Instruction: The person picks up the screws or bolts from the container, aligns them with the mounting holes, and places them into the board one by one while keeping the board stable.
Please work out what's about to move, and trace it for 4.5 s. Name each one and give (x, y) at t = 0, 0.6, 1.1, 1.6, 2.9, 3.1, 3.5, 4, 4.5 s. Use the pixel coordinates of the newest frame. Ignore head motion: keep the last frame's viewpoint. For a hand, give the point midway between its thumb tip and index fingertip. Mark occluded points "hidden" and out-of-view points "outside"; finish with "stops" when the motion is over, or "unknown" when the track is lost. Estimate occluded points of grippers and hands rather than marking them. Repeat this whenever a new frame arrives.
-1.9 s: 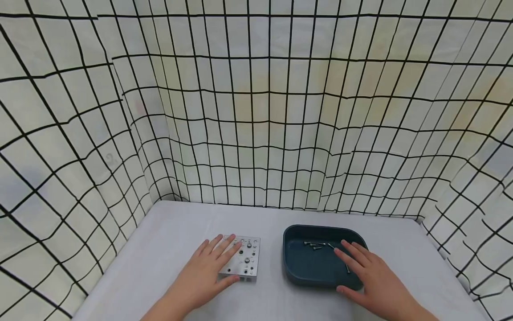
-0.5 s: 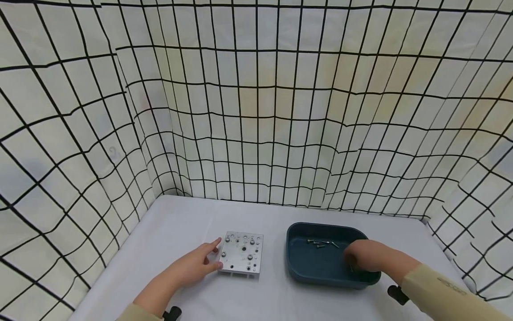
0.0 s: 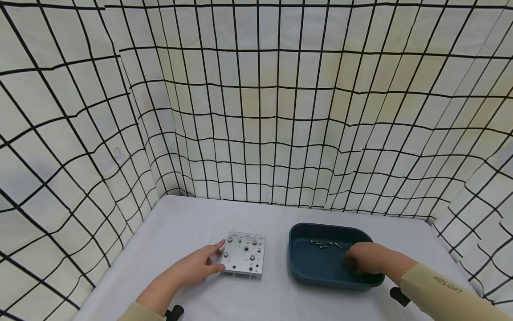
small silver screw: hidden hidden hidden hidden (317, 248) (304, 249) (276, 252) (249, 255) (237, 260)
right hand: (343, 269) (343, 269) (340, 268) (337, 262) (309, 246) (295, 246) (268, 249) (242, 251) (230, 255)

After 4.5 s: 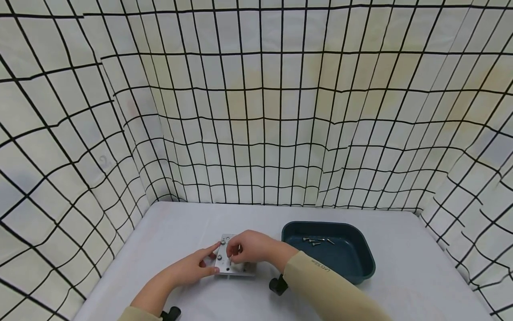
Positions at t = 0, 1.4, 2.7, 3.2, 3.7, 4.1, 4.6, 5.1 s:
right hand: (222, 258) (222, 256) (305, 235) (303, 242) (305, 245) stops

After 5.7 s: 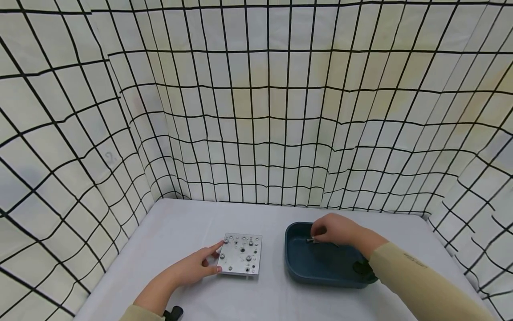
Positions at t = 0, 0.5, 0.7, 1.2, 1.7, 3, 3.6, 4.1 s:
small silver screw: (313, 239) (308, 238) (300, 239) (273, 241) (251, 259) (246, 268) stops
right hand: (303, 238) (298, 236) (290, 236) (265, 239) (243, 256) (238, 268) (249, 248) (288, 235)

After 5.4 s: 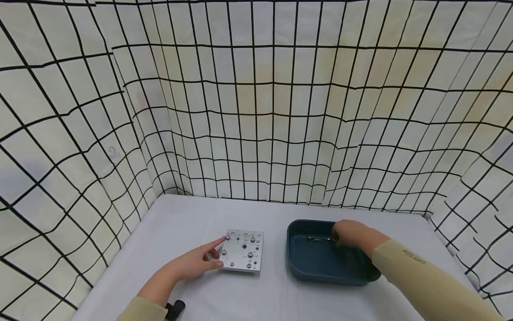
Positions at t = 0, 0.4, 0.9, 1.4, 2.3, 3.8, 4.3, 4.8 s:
small silver screw: hidden hidden hidden hidden (319, 237) (245, 238) (237, 237) (238, 237)
right hand: (325, 243) (323, 245) (323, 246) (321, 249) (308, 235) (236, 236) (228, 234) (228, 238)

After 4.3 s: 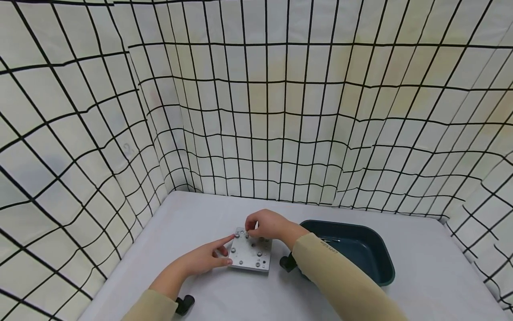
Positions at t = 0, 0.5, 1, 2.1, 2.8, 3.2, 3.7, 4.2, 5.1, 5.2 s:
right hand: (238, 232) (238, 236) (237, 234) (313, 231) (326, 241) (327, 244) (327, 245) (330, 247) (322, 239) (321, 239)

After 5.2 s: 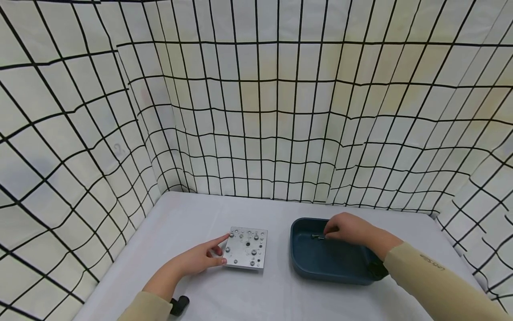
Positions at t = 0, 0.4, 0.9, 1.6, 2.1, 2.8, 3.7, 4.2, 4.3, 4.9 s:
small silver screw: (325, 237) (318, 235) (299, 231) (267, 225) (251, 228) stops
right hand: (314, 236) (308, 235) (288, 230) (257, 224) (241, 227) (238, 231) (254, 220) (295, 221) (302, 223) (309, 234)

